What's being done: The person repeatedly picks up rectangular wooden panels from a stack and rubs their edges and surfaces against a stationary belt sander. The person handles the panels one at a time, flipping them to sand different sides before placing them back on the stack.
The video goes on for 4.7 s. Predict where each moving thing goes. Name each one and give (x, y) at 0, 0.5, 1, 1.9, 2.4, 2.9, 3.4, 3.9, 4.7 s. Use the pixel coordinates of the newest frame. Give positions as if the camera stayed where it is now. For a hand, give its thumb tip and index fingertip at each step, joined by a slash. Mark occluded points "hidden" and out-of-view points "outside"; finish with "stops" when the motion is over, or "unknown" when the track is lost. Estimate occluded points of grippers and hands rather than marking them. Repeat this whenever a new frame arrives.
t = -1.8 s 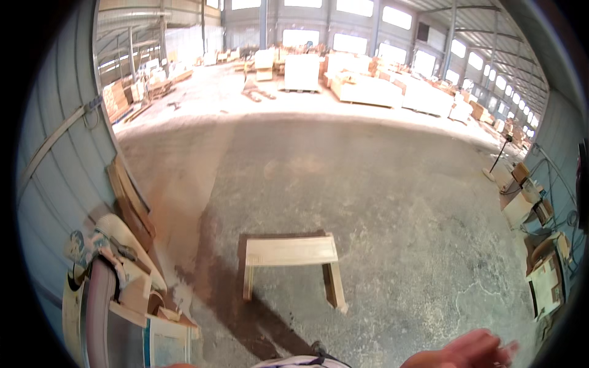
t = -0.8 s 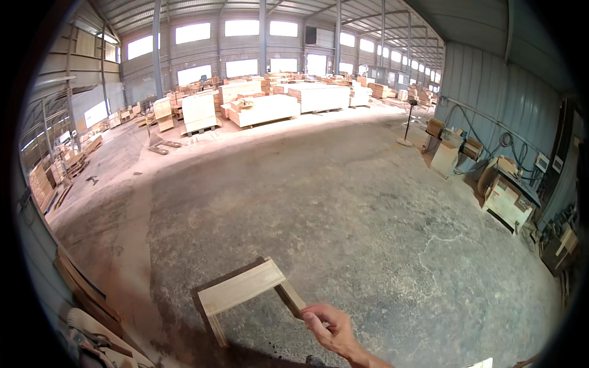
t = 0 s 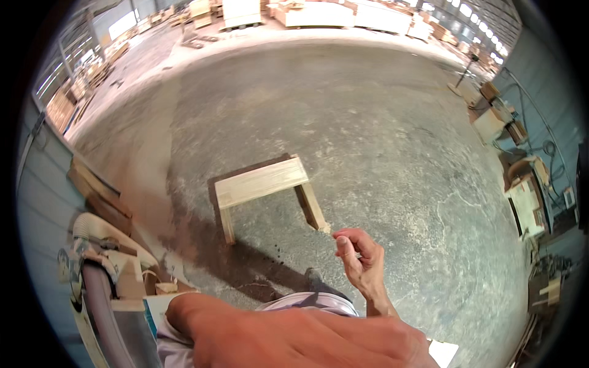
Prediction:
left hand: outside outside (186, 283)/(192, 276) (251, 347)/(257, 348) (259, 342)/(264, 341) (306, 350)/(307, 346) (348, 364)/(347, 358) (379, 346)/(378, 343) (388, 362)/(384, 358)
right hand: (342, 239)/(338, 238) (315, 244)/(317, 243) (284, 246)/(285, 247) (275, 236)/(281, 240) (269, 228)/(273, 232) (256, 245)/(259, 246) (250, 295)/(253, 292) (256, 365)/(257, 363) outside

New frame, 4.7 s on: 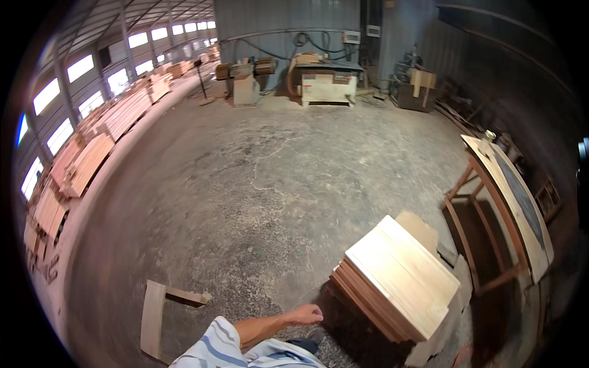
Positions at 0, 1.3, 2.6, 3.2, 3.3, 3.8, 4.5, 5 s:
light wooden panel with carved corner motif: (390, 289) (396, 280) (393, 276) (290, 297) (276, 305) (210, 310) (210, 352) outside
left hand: (322, 318)/(319, 318) (354, 315)/(347, 315) (388, 303)/(383, 303) (252, 322)/(255, 310) (237, 331)/(239, 318) (199, 350)/(198, 329) outside outside
right hand: outside (424, 335)/(427, 340) (430, 334)/(423, 339) (404, 294)/(399, 300) (396, 291)/(393, 296) (348, 275)/(336, 280) (270, 247)/(262, 255) (189, 273)/(194, 285)

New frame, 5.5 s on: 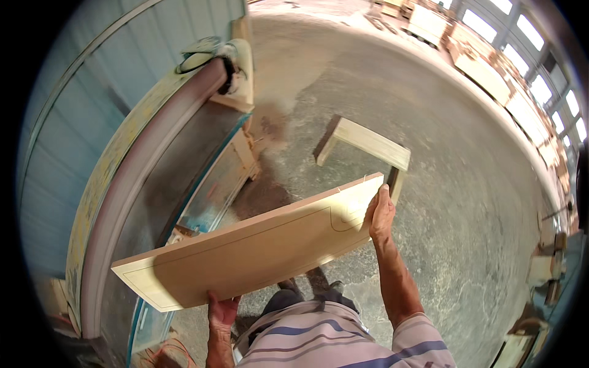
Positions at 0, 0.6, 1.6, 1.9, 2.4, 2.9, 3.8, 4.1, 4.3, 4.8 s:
light wooden panel with carved corner motif: (258, 248) (197, 250) (174, 205) (181, 221) (169, 211) (164, 210) (163, 203) (156, 214) stops
left hand: (208, 295)/(218, 277) (183, 303)/(188, 292) (166, 258)/(174, 252) (183, 284)/(185, 292) (166, 298)/(148, 298) (155, 294)/(144, 302) (155, 291)/(142, 294) (147, 299)/(139, 302) (148, 302)/(139, 304) (152, 290)/(141, 296)
right hand: (384, 188)/(376, 200) (265, 154)/(268, 169) (228, 141)/(227, 139) (230, 138)/(232, 138) (222, 140)/(226, 138) (213, 144)/(220, 142) (209, 136)/(216, 135) (196, 152)/(204, 150) (196, 152)/(204, 150) (202, 137)/(208, 138)

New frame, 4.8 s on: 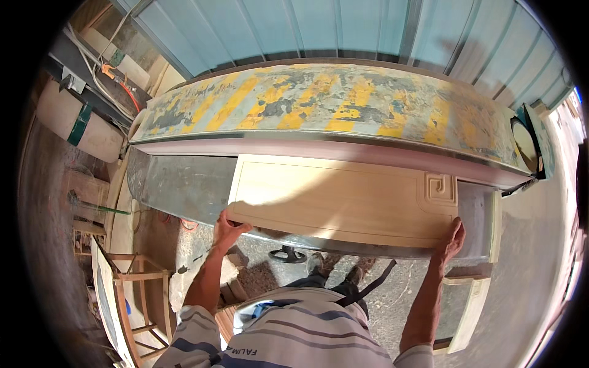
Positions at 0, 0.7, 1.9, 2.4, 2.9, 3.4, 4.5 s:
light wooden panel with carved corner motif: (348, 200) (362, 201) (358, 202) (343, 202) (314, 230) (311, 232) (357, 220)
left hand: (249, 227)/(232, 210) (248, 226)/(235, 208) (261, 231)/(237, 208) (246, 229)/(229, 206) (203, 230)/(200, 220) (184, 216)/(194, 215) (195, 188)/(203, 181)
right hand: (458, 220)/(456, 219) (461, 220)/(461, 222) (474, 222)/(469, 222) (459, 225)/(458, 222) (412, 245)/(418, 243) (418, 238)/(423, 238) (464, 246)/(487, 233)

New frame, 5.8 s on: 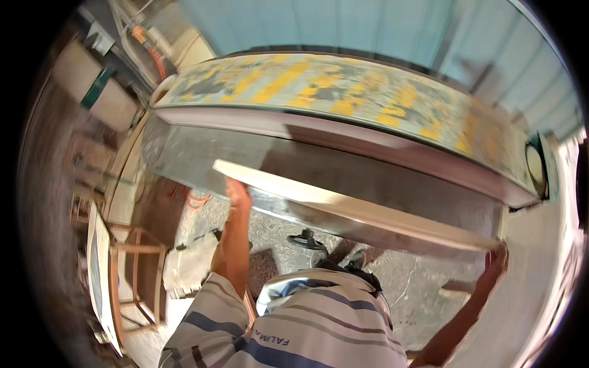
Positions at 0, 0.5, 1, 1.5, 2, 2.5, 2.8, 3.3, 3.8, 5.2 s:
light wooden panel with carved corner motif: (354, 212) (351, 209) (396, 221) (391, 232) (363, 230) (360, 230) (361, 232) (357, 229) (370, 222) (382, 217)
left hand: (225, 171)/(235, 166) (221, 168)/(226, 160) (200, 162)/(210, 157) (201, 180)/(206, 177) (232, 220)/(234, 220) (249, 208)/(241, 210) (223, 195)/(233, 192) (228, 186)/(238, 180) (242, 188)/(240, 189) (252, 212)/(245, 209)
right hand: (505, 246)/(502, 239) (506, 242)/(501, 235) (504, 244)/(493, 236) (492, 257)/(489, 252) (470, 278)/(468, 271) (467, 255)/(455, 259) (475, 273)/(475, 262) (480, 273)/(477, 264) (472, 256)/(462, 260) (455, 256)/(463, 254)

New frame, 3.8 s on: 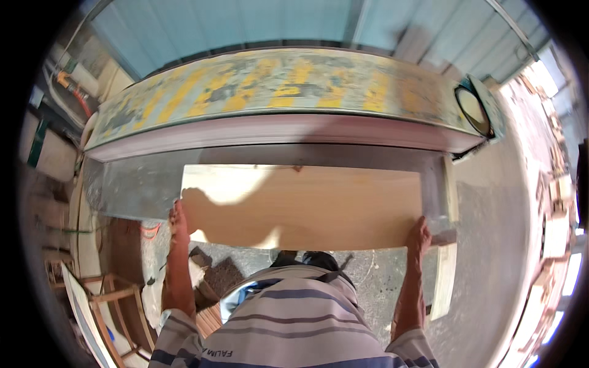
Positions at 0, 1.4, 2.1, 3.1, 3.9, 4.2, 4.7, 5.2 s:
light wooden panel with carved corner motif: (302, 207) (314, 200) (311, 200) (303, 179) (289, 180) (306, 181) (296, 179) (300, 181)
left hand: (176, 204)/(177, 205) (189, 225)/(184, 223) (193, 222)/(187, 222) (202, 206)/(188, 206) (178, 206)/(171, 206) (205, 204)/(192, 203) (199, 206)/(185, 205) (189, 206)/(181, 204)
right hand: (424, 218)/(415, 224) (406, 222)/(415, 218) (411, 214)/(413, 211) (421, 185)/(419, 185) (397, 188)/(395, 188) (427, 187)/(420, 189) (419, 186)/(412, 188) (412, 187)/(408, 188)

